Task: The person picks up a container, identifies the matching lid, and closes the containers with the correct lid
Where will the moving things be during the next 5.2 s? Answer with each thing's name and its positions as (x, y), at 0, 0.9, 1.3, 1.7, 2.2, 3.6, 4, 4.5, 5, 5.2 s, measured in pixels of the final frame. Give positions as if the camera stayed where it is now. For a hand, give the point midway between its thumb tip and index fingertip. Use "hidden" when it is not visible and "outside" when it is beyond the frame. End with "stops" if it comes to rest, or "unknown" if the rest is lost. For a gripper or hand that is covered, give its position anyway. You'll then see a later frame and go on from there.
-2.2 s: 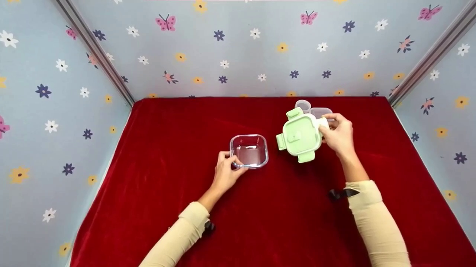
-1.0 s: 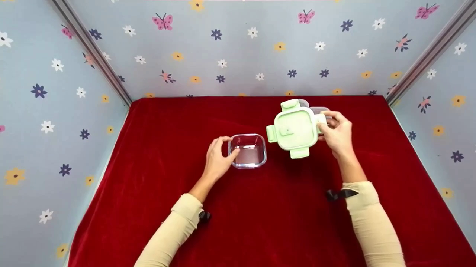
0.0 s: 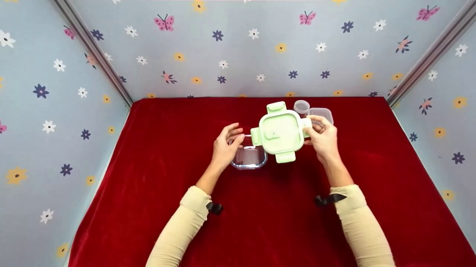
light green clip-lock lid: (281, 132) (271, 134) (270, 134) (267, 134) (268, 135) stops
left hand: (237, 127) (241, 131) (239, 131) (237, 132) (237, 135) (233, 140) (234, 143) (236, 145) (236, 145) (238, 138)
right hand: (299, 120) (290, 123) (288, 123) (287, 125) (287, 129) (282, 126) stops

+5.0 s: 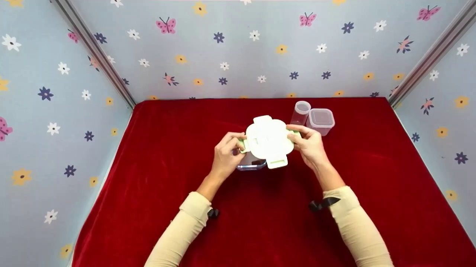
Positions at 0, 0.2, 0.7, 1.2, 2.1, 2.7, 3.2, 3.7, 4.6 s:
light green clip-lock lid: (269, 140) (270, 139) (269, 138) (261, 139) (250, 141) (249, 148) stops
left hand: (237, 146) (239, 139) (231, 132) (231, 134) (220, 135) (220, 140) (222, 143) (222, 143) (240, 149)
right hand: (281, 128) (281, 126) (282, 126) (275, 130) (263, 133) (260, 141) (260, 144) (260, 145) (267, 138)

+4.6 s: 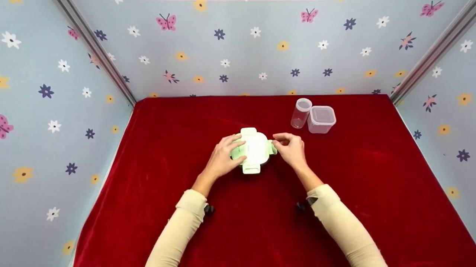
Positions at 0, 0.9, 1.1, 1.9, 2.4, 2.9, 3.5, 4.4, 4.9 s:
left hand: (241, 146) (241, 151) (241, 151) (242, 151) (242, 151) (243, 151) (241, 151) (241, 152) (244, 158)
right hand: (268, 136) (261, 142) (262, 142) (262, 142) (263, 142) (263, 142) (262, 141) (256, 138) (257, 138)

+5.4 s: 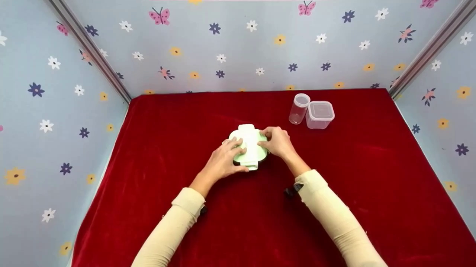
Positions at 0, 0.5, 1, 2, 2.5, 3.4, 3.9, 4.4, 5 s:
left hand: (242, 158) (241, 158) (241, 158) (241, 158) (241, 158) (241, 157) (226, 131) (227, 137) (227, 139)

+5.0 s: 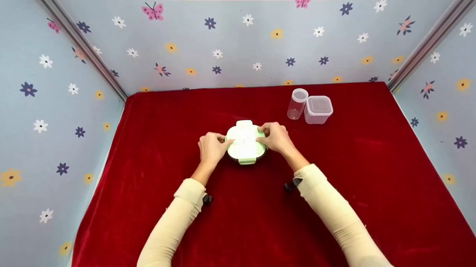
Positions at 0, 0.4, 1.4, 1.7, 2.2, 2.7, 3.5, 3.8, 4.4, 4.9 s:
right hand: (253, 132) (252, 131) (253, 132) (252, 132) (253, 132) (246, 124) (237, 125) stops

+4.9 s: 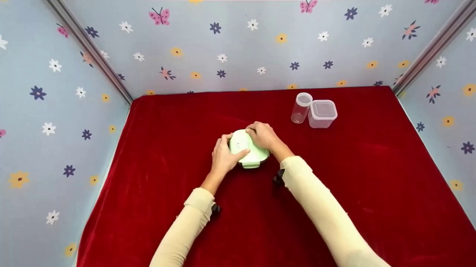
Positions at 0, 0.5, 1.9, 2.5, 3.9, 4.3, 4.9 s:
light green clip-lock lid: (249, 146) (249, 146) (250, 145) (253, 140) (266, 117) stops
square clear glass container: hidden hidden (250, 150) (253, 145) (266, 122) stops
left hand: (235, 138) (235, 138) (229, 142) (231, 136) (245, 114) (246, 115) (243, 118)
right hand: (241, 127) (244, 121) (257, 135) (261, 131) (274, 109) (274, 111) (278, 113)

